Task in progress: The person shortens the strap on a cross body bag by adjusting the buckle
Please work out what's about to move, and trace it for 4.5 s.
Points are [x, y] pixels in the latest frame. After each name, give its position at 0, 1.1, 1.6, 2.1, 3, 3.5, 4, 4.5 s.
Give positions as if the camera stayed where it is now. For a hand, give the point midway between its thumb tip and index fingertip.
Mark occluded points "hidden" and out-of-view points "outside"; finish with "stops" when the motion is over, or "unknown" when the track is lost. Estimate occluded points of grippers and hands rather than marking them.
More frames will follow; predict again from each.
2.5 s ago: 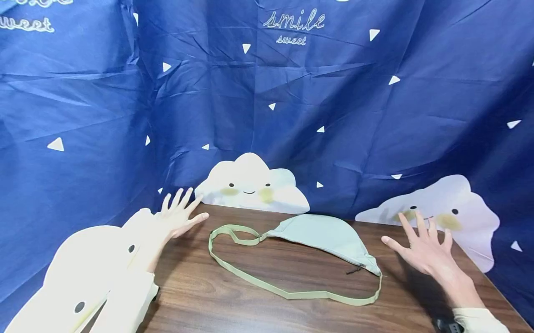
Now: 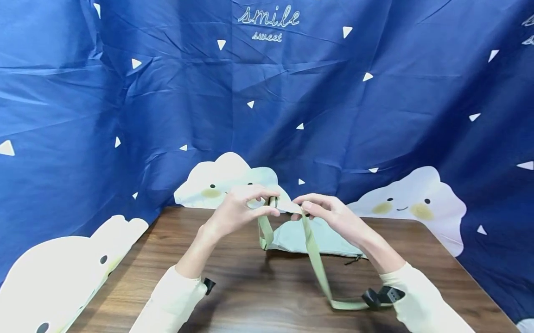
light green cross body bag: [321, 238] [302, 245] [302, 247] [302, 246] [301, 246] [302, 246] [304, 247] [309, 243]
left hand: [284, 206] [296, 216] [295, 219] [295, 216] [296, 217] [296, 218] [300, 215] [298, 226]
right hand: [306, 205] [297, 216] [298, 217] [300, 216] [298, 217] [300, 217] [302, 220] [323, 204]

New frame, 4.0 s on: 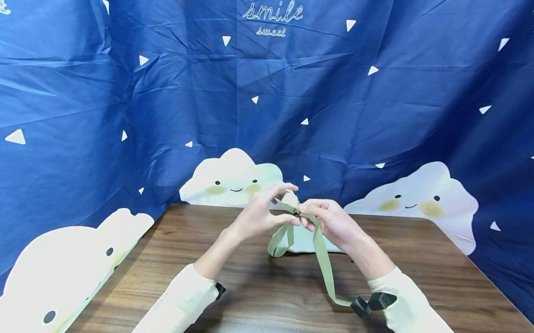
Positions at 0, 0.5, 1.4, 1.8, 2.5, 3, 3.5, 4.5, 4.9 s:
left hand: [304, 208] [302, 219] [310, 210] [307, 209] [303, 212] stops
right hand: [306, 213] [327, 196] [314, 211] [316, 216] [312, 217] [311, 217] [311, 216] [309, 214] [310, 219]

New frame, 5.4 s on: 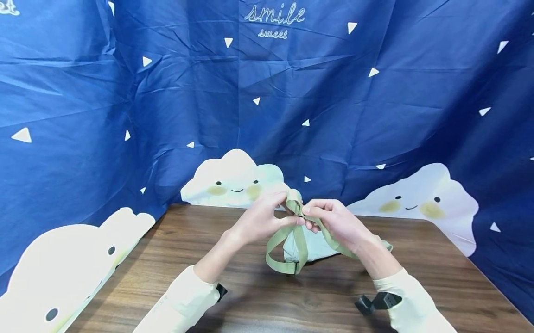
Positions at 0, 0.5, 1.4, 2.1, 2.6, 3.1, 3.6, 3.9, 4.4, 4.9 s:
left hand: [305, 220] [307, 219] [308, 205] [306, 207] [307, 214] [303, 211] [307, 215] [302, 210] [304, 215] [303, 215]
right hand: [310, 216] [333, 191] [315, 205] [313, 213] [309, 215] [314, 217] [310, 216] [317, 220] [312, 218] [318, 220]

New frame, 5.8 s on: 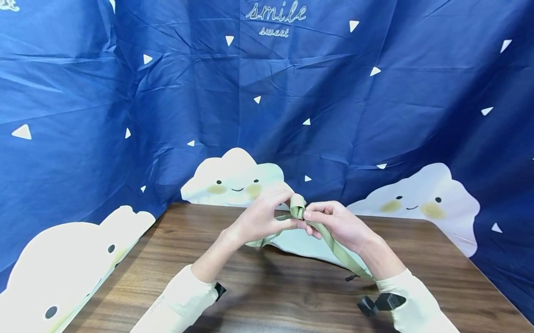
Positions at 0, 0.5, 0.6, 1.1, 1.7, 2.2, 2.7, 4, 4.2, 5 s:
light green cross body bag: [312, 245] [314, 245] [315, 245] [323, 243] [313, 249] stops
left hand: [306, 220] [309, 218] [309, 220] [304, 222] [311, 208] [308, 209] stops
right hand: [312, 222] [323, 208] [327, 205] [347, 194] [316, 213] stops

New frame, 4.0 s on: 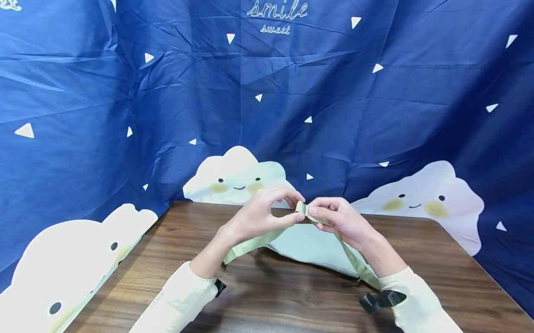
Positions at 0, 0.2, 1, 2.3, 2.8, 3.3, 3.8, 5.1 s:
right hand: [315, 215] [313, 215] [315, 214] [313, 214] [317, 219] [315, 219] [317, 218] [328, 201]

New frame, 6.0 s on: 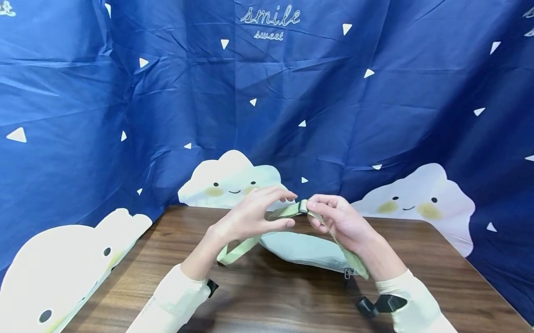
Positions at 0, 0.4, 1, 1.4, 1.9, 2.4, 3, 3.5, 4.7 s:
right hand: [315, 210] [311, 214] [309, 213] [306, 209] [305, 208] [307, 212] [307, 215] stops

